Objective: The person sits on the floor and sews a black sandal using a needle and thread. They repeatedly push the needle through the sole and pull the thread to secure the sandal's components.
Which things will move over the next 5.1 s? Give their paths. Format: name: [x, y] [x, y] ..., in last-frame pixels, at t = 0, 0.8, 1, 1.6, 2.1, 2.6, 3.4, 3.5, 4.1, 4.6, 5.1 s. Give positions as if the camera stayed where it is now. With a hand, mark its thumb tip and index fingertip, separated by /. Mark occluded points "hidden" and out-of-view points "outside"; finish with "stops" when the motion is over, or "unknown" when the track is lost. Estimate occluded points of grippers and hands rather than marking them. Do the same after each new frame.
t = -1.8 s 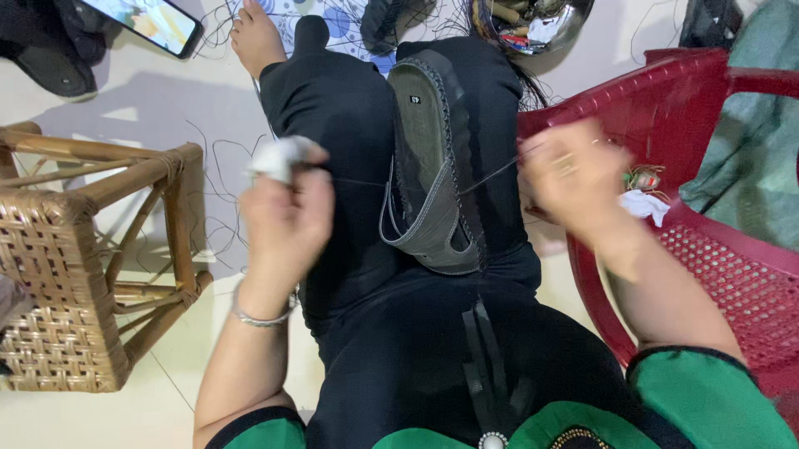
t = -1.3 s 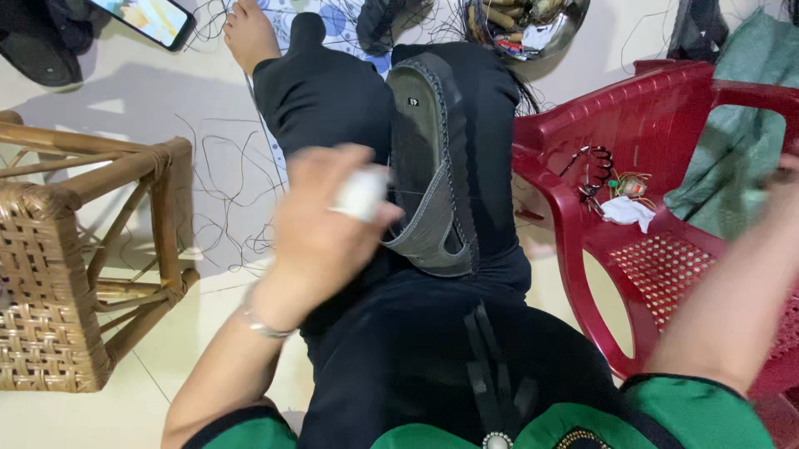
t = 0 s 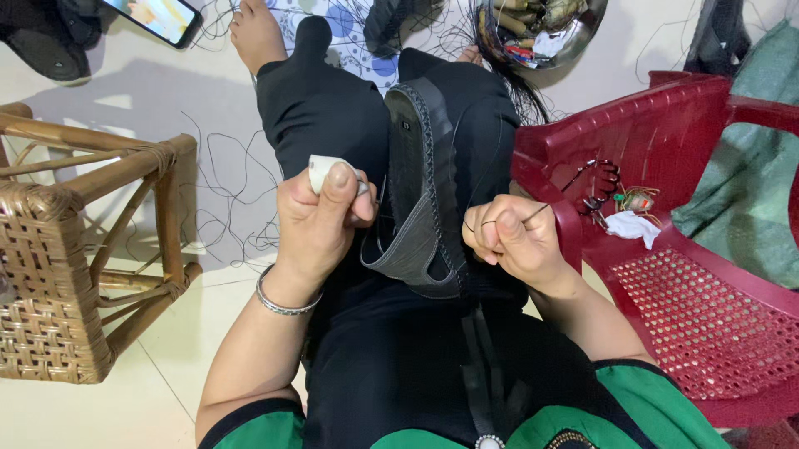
black sandal: [418, 193] [418, 193] [418, 193] [418, 193] [426, 186] [423, 187] [414, 179] [413, 176] [423, 172] [403, 175] [427, 167]
wooden-handled sewing awl: hidden hidden [539, 222] [653, 170] [490, 222] [487, 219] [505, 214] [508, 212] [478, 210] [480, 200] [487, 207]
black sewing thread: [459, 228] [451, 222] [450, 222] [385, 217] [370, 224] [363, 233] [325, 223] [325, 223] [325, 223] [337, 207] [348, 193]
left hand: [344, 161]/[369, 208] [371, 170]/[379, 210] [294, 179]/[320, 224] [318, 203]/[318, 202] [413, 251]/[383, 289] [406, 266]/[379, 302] [409, 320]/[376, 305] [417, 347]/[403, 314] [459, 384]/[448, 316] [404, 254]/[393, 254] [435, 227]/[434, 207]
right hand: [504, 207]/[492, 247] [499, 212]/[487, 247] [532, 192]/[510, 211] [621, 164]/[641, 116] [498, 230]/[469, 215] [495, 225]/[463, 212] [511, 226]/[465, 210] [524, 224]/[468, 209] [481, 218]/[484, 201] [478, 212]/[468, 178] [476, 215]/[473, 182]

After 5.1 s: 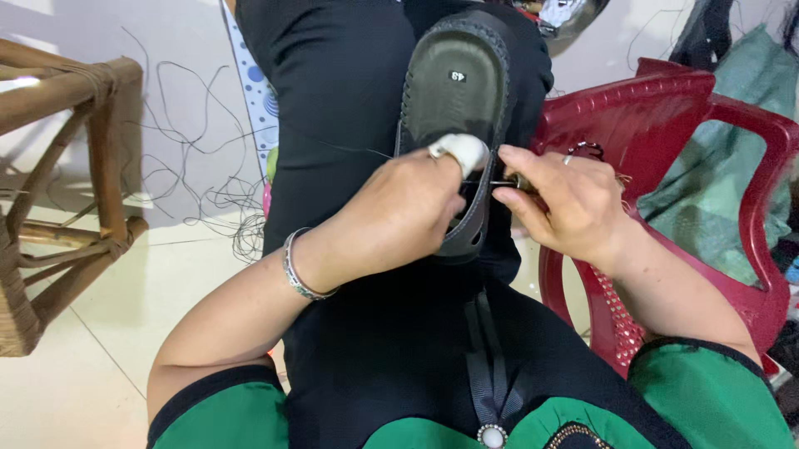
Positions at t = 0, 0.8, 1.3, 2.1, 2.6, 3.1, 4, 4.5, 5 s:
black sandal: [458, 131] [455, 146] [459, 145] [478, 167] [462, 134] [456, 143] [456, 143] [450, 140] [453, 137]
wooden-handled sewing awl: [517, 182] [582, 198] [588, 185] [537, 196] hidden hidden hidden [527, 185] [482, 177]
black sewing thread: [375, 152] [507, 196] [520, 181] [520, 174] [520, 171] [408, 191] [385, 148] [327, 168] [328, 165]
left hand: [455, 200]/[459, 178] [352, 97]/[338, 58] [523, 68]/[476, 36] [536, 74]/[492, 53] [495, 200]/[471, 154] [374, 202]/[331, 235] outside/[192, 8] [464, 223]/[404, 211] [458, 224]/[411, 217]
right hand: [501, 190]/[506, 153] [572, 194]/[557, 201] [565, 185]/[555, 183] [522, 180]/[519, 185] [579, 143]/[564, 156] unknown

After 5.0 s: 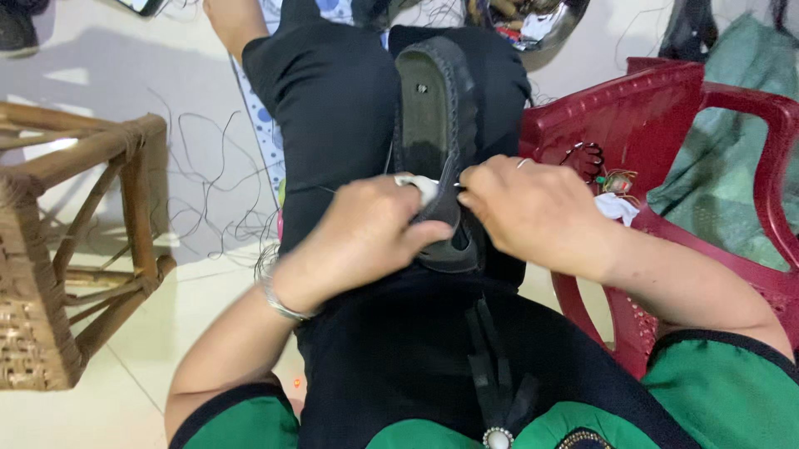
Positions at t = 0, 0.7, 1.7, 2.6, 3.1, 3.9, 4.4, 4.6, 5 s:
wooden-handled sewing awl: [467, 186] [581, 167] hidden hidden hidden [505, 185] [500, 173] [469, 187] [477, 181]
black sewing thread: [327, 190] [491, 179] [483, 180] [474, 199] [478, 204] [393, 202] [344, 201] [344, 201] [406, 194]
left hand: [448, 230]/[405, 228] [404, 179]/[408, 116] [223, 145]/[219, 146] [404, 206]/[448, 209] [340, 96]/[378, 144] [450, 235]/[389, 230] [444, 214]/[432, 245] [436, 217]/[431, 249] [404, 215]/[362, 220]
right hand: [474, 200]/[475, 190] [588, 188]/[575, 159] [696, 79]/[683, 86] [499, 208]/[489, 214] [545, 170]/[531, 211] [500, 198]/[469, 181] [503, 199]/[477, 177] [484, 188]/[479, 179] [477, 193]/[496, 178]

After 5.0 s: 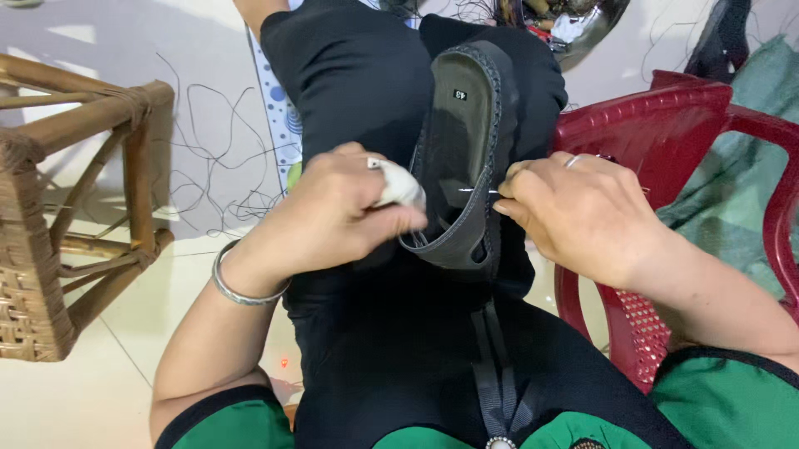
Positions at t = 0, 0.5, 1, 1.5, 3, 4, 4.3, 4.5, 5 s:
black sandal: [464, 162] [462, 160] [475, 170] [472, 176] [474, 175] [474, 175] [468, 172] [462, 163] [473, 172]
wooden-handled sewing awl: [502, 191] [512, 203] [613, 211] [548, 198] hidden [546, 204] [551, 206] [536, 204] [495, 197]
black sewing thread: [431, 200] [350, 195] [520, 209] [520, 175] [353, 180] [448, 190] [365, 195] [390, 194] [463, 193]
left hand: [428, 222]/[384, 223] [450, 218]/[434, 218] [411, 160]/[409, 117] [526, 146]/[489, 62] [318, 202]/[343, 210] [442, 194]/[440, 165] [478, 237]/[431, 239] [482, 236]/[438, 241] [461, 211]/[455, 205]
right hand: [501, 203]/[522, 189] [506, 209]/[500, 177] [579, 219]/[568, 216] [544, 191]/[530, 177] [555, 200]/[557, 168] [541, 221]/[506, 183] [569, 216]/[505, 192] [509, 215]/[511, 205] [501, 208]/[504, 183]

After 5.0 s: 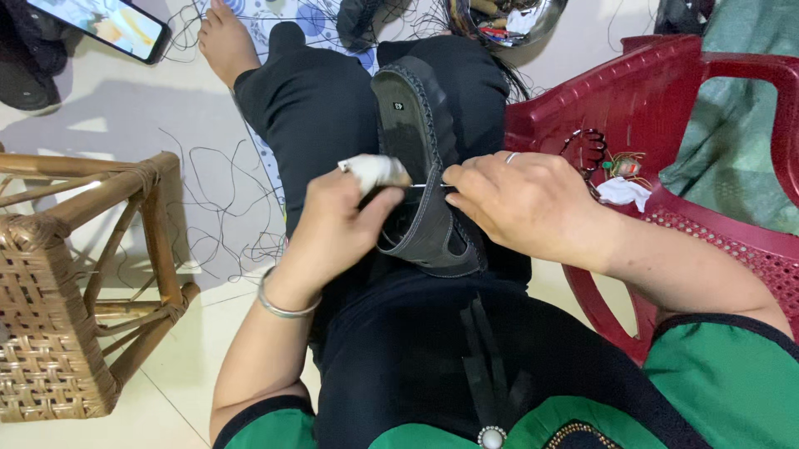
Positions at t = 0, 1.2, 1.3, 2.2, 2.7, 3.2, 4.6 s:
black sandal: [422, 168] [424, 165] [424, 165] [424, 165] [421, 160] [418, 157] [403, 150]
wooden-handled sewing awl: [447, 186] hidden hidden hidden [494, 177] [503, 175] [466, 176]
black sewing thread: [409, 187] [479, 163] [335, 163] [357, 151] [334, 168] [334, 168] [376, 187]
left hand: [413, 204]/[407, 200] [254, 149]/[262, 131] [200, 145]/[218, 148] [93, 71]/[156, 118] [438, 222]/[391, 206] [452, 219]/[416, 236] [380, 250]/[395, 231]
right hand: [455, 195]/[452, 172] [760, 40]/[757, 10] [767, 44]/[761, 28] [511, 126]/[517, 155] [494, 191]/[460, 169] [526, 185]/[460, 172] [457, 187]/[448, 154]

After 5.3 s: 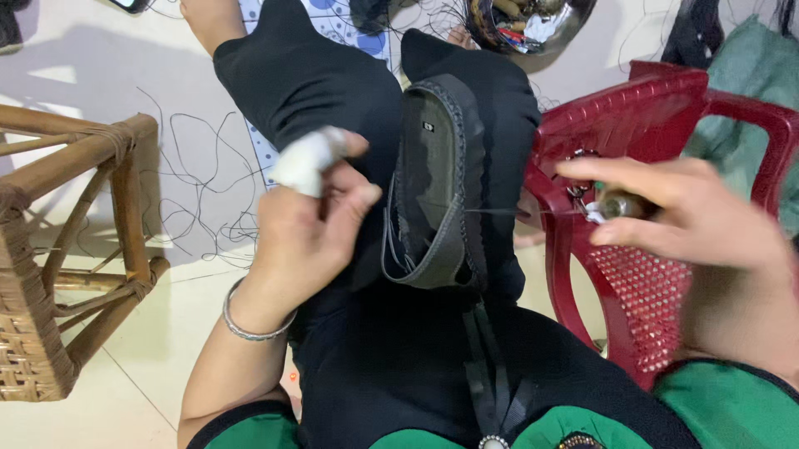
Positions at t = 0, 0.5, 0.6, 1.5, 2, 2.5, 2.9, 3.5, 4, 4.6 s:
black sandal: [437, 187] [433, 180] [431, 178] [445, 163] [445, 184] [445, 184] [445, 184] [445, 184] [441, 176] [447, 182]
wooden-handled sewing awl: [614, 206] [575, 191] [572, 194] [686, 141] hidden hidden hidden [539, 189] [516, 209] [474, 197]
black sewing thread: [499, 211] [491, 200] [496, 199] [388, 167] [470, 203] [394, 198] [386, 182] [402, 190] [338, 203] [443, 193]
left hand: [367, 184]/[355, 143] [457, 290]/[433, 246] [470, 281]/[444, 262] [487, 276]/[467, 233] [408, 218]/[416, 183] [267, 198]/[305, 212] [160, 80]/[211, 135] [366, 195]/[356, 144] [473, 237]/[426, 252] [447, 214]/[441, 200]
right hand: [602, 224]/[561, 176] [533, 203]/[530, 195] [533, 196]/[534, 207] [721, 84]/[701, 102] [619, 133]/[617, 113] [518, 256]/[503, 236] [595, 228]/[546, 254] [537, 207]/[506, 179] [522, 217]/[480, 191] [486, 210]/[477, 189]

